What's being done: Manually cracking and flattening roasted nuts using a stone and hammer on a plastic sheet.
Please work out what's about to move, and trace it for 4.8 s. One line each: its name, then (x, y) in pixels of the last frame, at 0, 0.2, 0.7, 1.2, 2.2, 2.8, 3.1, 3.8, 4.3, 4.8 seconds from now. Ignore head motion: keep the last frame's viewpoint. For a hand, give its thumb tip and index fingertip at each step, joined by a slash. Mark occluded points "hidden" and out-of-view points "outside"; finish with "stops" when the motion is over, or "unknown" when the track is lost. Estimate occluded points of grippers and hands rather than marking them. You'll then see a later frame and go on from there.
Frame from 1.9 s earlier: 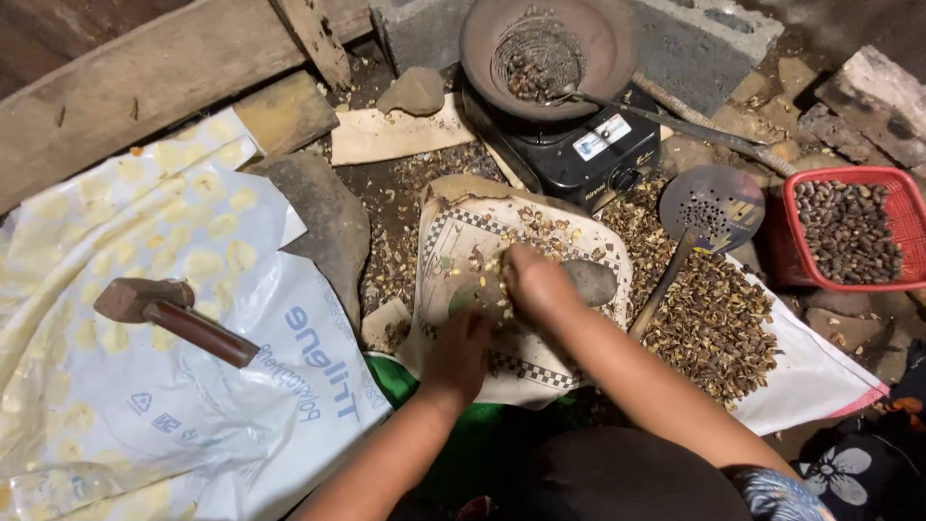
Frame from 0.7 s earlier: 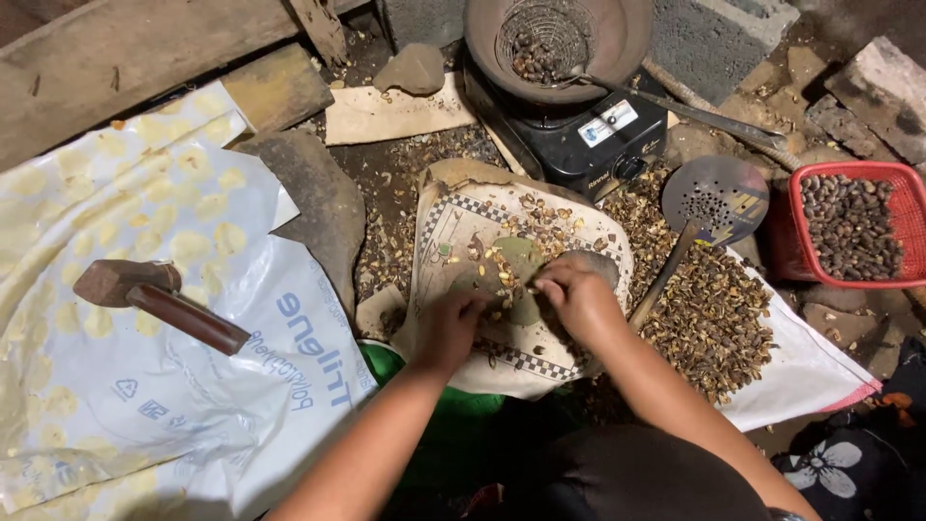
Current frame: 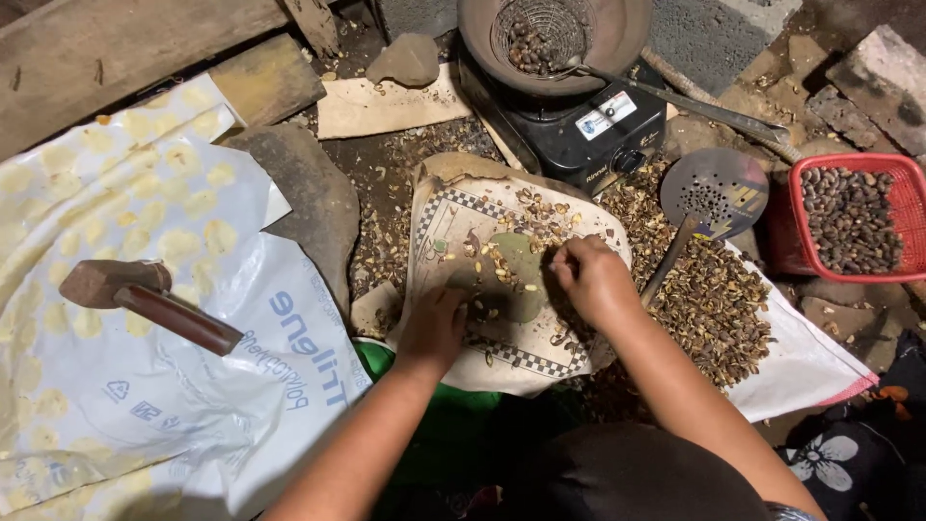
short hammer with brown handle: (139, 300) (139, 300) (139, 300) (139, 300) (139, 300) (139, 300) (139, 300) (139, 300) (227, 259) (281, 265)
handful of pale shelled kernels: (495, 268) (495, 268) (493, 250) hidden hidden (425, 305) (421, 304) outside outside (64, 297)
left hand: (465, 311)/(465, 299) (454, 290)/(461, 301) (486, 326)/(489, 319) (435, 286)/(434, 303) (424, 263)/(446, 263) (438, 300)/(441, 283) (433, 274)/(446, 273) outside (152, 268)/(154, 250) (77, 231)/(68, 213)
right hand: (553, 267)/(555, 260) (540, 284)/(537, 283) (507, 268)/(503, 266) (500, 262)/(501, 257) (493, 261)/(492, 261) (459, 250)/(454, 244) (444, 279)/(436, 255) (195, 321)/(225, 281) (233, 278)/(252, 248) (282, 281)/(306, 257)

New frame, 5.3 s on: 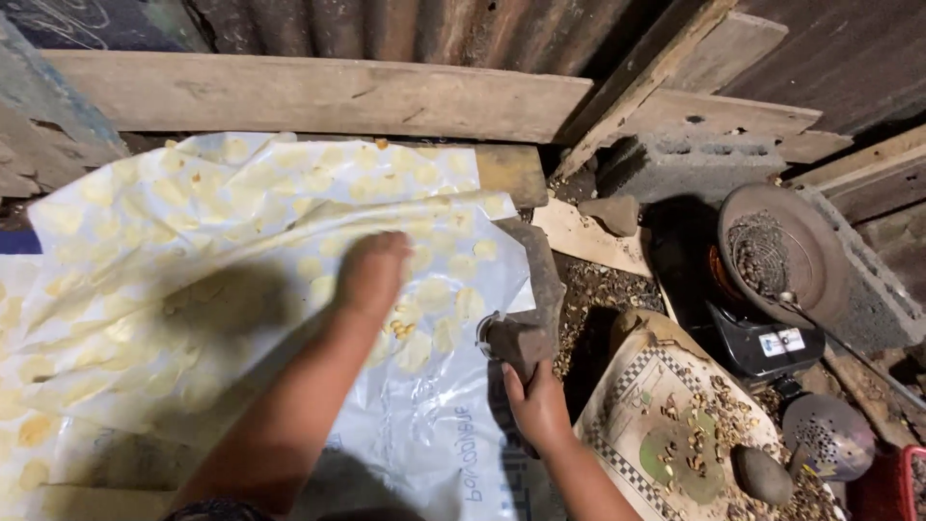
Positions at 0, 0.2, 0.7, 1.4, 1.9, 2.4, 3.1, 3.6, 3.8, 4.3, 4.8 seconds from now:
short hammer with brown handle: (522, 355) (555, 305) (512, 272) (569, 283) (518, 278) (531, 290) (534, 322) (515, 337) (548, 324) (510, 338) (511, 309)
left hand: (403, 252)/(404, 248) (479, 283)/(481, 281) (374, 299)/(375, 286) (480, 276)/(488, 251) (400, 314)/(400, 299) (457, 330)/(459, 322) (395, 317)/(403, 311) (412, 316)/(421, 309) (474, 334)/(482, 321) (447, 320)/(437, 271) (431, 320)/(414, 269)
right hand: (507, 369)/(531, 353) (544, 320)/(564, 309) (507, 283)/(529, 274) (550, 291)/(564, 281) (510, 281)/(539, 273) (518, 302)/(542, 297) (516, 338)/(539, 331) (505, 349)/(534, 341) (530, 342)/(546, 331) (495, 343)/(522, 338) (499, 322)/(526, 316)

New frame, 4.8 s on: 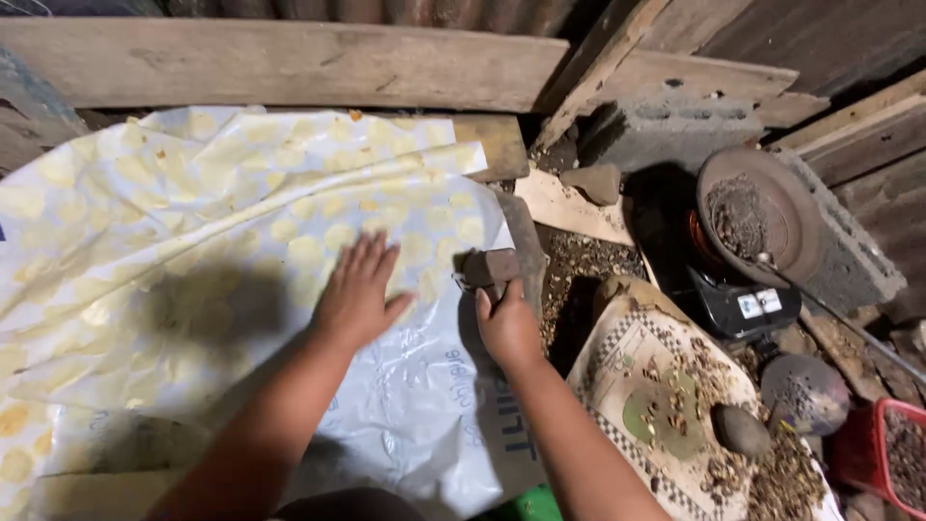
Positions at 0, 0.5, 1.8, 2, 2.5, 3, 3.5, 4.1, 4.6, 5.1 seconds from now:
short hammer with brown handle: (493, 279) (485, 262) (482, 304) (537, 301) (490, 299) (470, 321) (437, 340) (443, 342) (509, 354) (443, 323)
left hand: (413, 293)/(394, 243) (379, 284)/(380, 281) (416, 307)/(417, 300) (439, 310)/(445, 301) (363, 301)/(375, 293) (408, 337)/(414, 327) (380, 328)/(391, 316) (375, 278)/(372, 273) (414, 342)/(402, 336) (275, 299)/(269, 280)
right hand: (482, 293)/(509, 286) (480, 281)/(506, 269) (474, 319)/(495, 317) (517, 321)/(529, 316) (472, 320)/(496, 311) (465, 331)/(491, 323) (437, 357)/(459, 348) (441, 360)/(466, 334) (495, 374)/(493, 362) (435, 345)/(464, 335)

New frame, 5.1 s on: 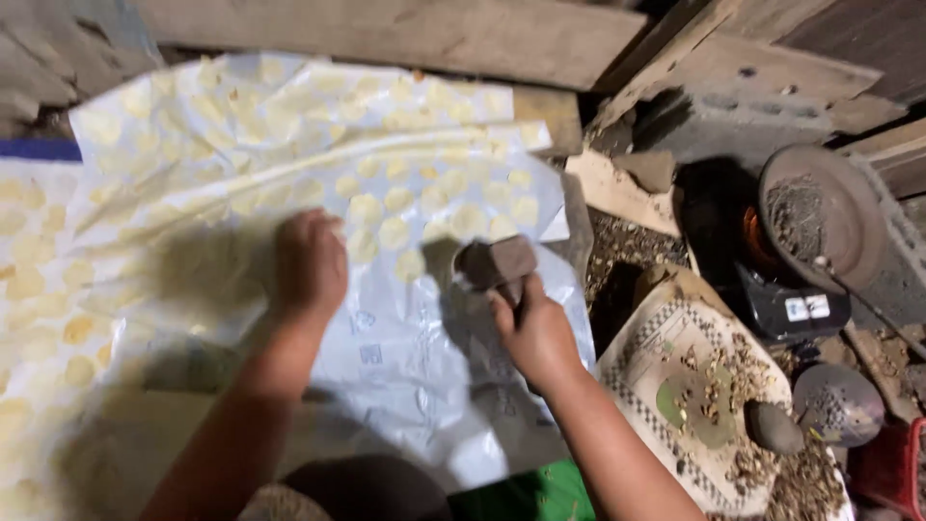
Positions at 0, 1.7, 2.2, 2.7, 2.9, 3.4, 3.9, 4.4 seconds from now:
short hammer with brown handle: (505, 275) (561, 313) stops
round grey stone: (774, 427) (774, 427) (774, 427) (774, 427) (774, 427) (774, 427) (745, 403) (732, 376)
right hand: (488, 299)/(516, 293) (802, 243)/(801, 246) (772, 203)/(778, 198) (855, 207)/(841, 205) (795, 254)/(774, 253) (744, 434)/(750, 406) (746, 415)/(764, 392) (740, 382)/(755, 361)

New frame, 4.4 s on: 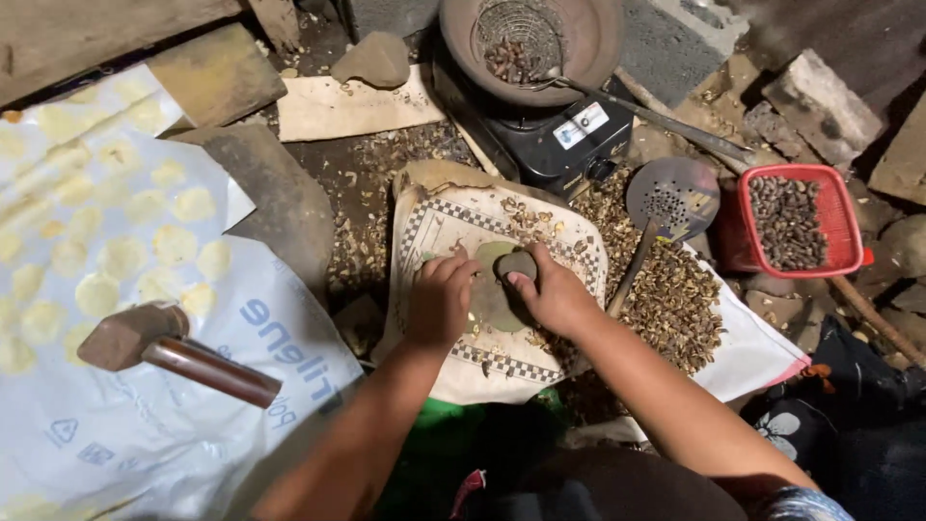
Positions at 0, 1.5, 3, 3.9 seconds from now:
round grey stone: (517, 269) (569, 231) (513, 277) (502, 278)
right hand: (514, 277)/(527, 243) (562, 242)/(576, 211) (511, 294)/(522, 267) (500, 295)/(505, 264)

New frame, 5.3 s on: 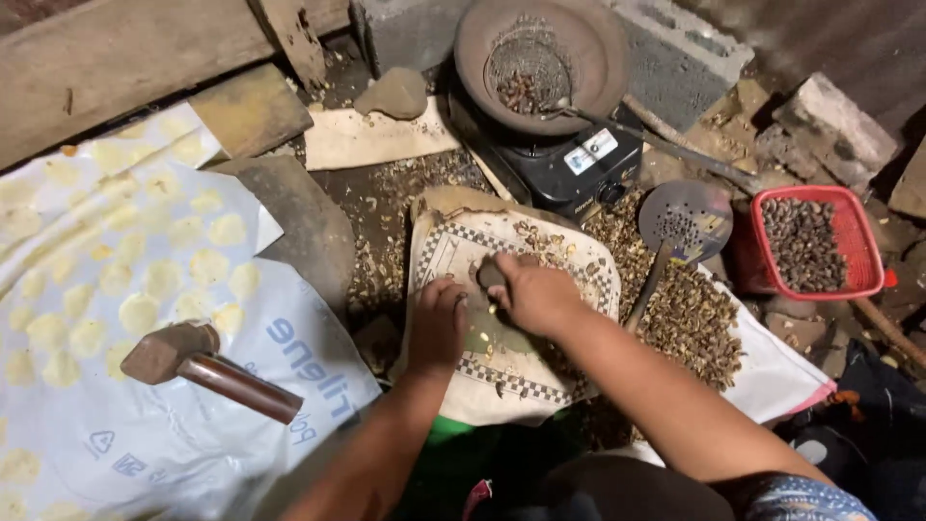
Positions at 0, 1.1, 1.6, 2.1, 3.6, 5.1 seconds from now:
round grey stone: (495, 274) (497, 263) (505, 282) (489, 272) (467, 280) (528, 256)
left hand: (464, 301)/(462, 285) (458, 293)/(460, 277) (467, 295)/(464, 281) (464, 291)/(464, 280) (439, 298)/(442, 279) (465, 318)/(456, 285)
right hand: (493, 290)/(497, 263) (491, 274)/(504, 250) (500, 297)/(512, 270) (487, 278)/(504, 266) (466, 295)/(467, 266) (540, 263)/(536, 251)

